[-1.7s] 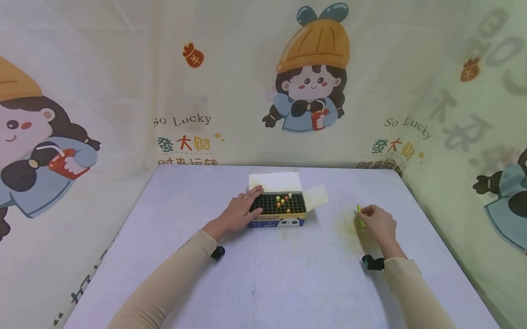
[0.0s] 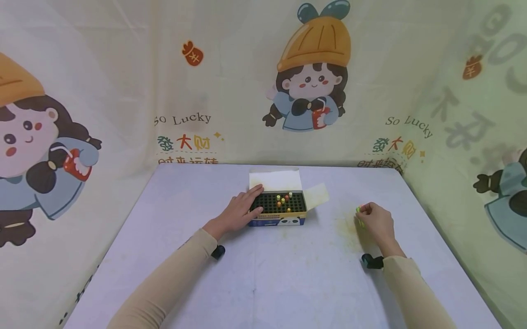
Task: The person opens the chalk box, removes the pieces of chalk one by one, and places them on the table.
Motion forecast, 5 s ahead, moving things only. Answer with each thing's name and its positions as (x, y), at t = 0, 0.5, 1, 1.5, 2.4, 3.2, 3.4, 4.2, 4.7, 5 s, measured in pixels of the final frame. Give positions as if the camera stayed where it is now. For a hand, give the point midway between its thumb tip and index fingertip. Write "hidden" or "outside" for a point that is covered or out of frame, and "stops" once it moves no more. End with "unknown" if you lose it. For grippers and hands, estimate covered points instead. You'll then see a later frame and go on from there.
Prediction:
right hand: (362, 215) (341, 190) (293, 203) (287, 212) (286, 212) (286, 209) (286, 209) (284, 206) (287, 211) (287, 211)

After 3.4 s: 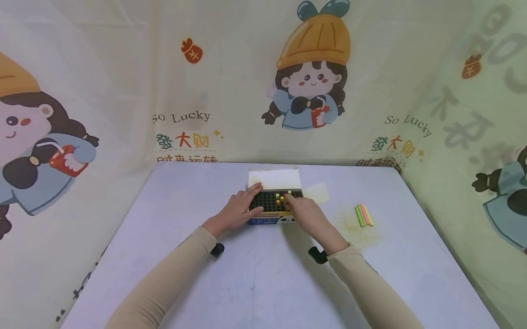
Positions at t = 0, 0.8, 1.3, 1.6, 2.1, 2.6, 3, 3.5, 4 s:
yellow chalk stick: (287, 207) (286, 207) (286, 206) (286, 206) (286, 205) (286, 201) (284, 197) (304, 187) (332, 190)
right hand: (285, 207) (283, 204) (286, 210) (286, 209) (286, 203) (285, 203) (284, 199) (304, 187) (334, 185)

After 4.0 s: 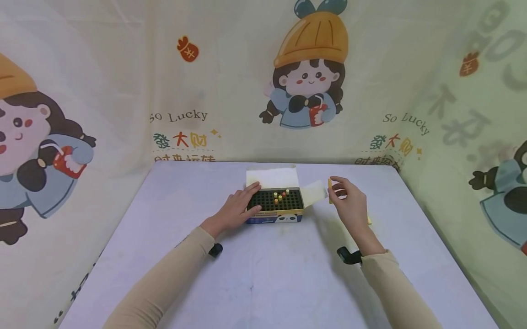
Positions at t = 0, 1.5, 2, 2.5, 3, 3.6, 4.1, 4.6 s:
yellow chalk stick: (330, 189) (352, 210) (352, 210) (356, 210) (356, 209) (357, 212) stops
right hand: (331, 184) (356, 212) (357, 213) (360, 211) (358, 208) (345, 186) (314, 177) (285, 192)

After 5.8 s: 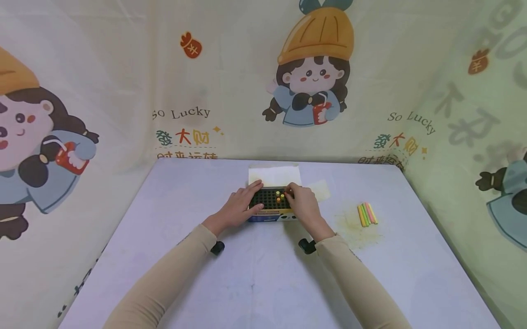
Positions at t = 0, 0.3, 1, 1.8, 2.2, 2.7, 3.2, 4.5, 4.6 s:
red-orange chalk stick: (286, 193) (286, 192) (286, 192) (286, 191) (286, 190) (287, 188) (292, 183) (321, 185) (325, 186)
right hand: (285, 196) (285, 195) (285, 192) (285, 195) (285, 194) (285, 193) (290, 185) (321, 185) (325, 185)

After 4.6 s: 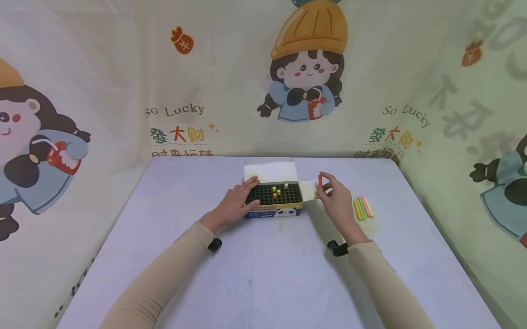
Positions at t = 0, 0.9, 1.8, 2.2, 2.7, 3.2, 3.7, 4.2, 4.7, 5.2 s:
red-orange chalk stick: (320, 182) (342, 195) (351, 203) (351, 205) (352, 205) (353, 203) (353, 204) stops
right hand: (320, 180) (344, 194) (352, 202) (353, 205) (357, 207) (358, 201) (356, 197) (336, 172) (301, 168) (284, 186)

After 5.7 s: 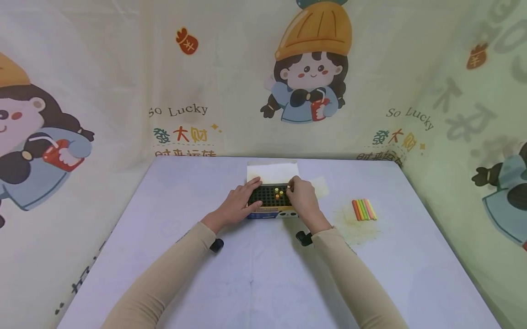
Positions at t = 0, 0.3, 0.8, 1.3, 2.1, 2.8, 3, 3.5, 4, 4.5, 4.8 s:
off-white chalk stick: (289, 187) (288, 187) (289, 186) (290, 185) (293, 185) (300, 178) (304, 177) (326, 172) (340, 183) (345, 197) (346, 203)
right hand: (288, 188) (287, 188) (288, 185) (292, 176) (295, 175) (298, 174) (303, 172) (325, 167) (340, 179) (346, 196) (350, 202)

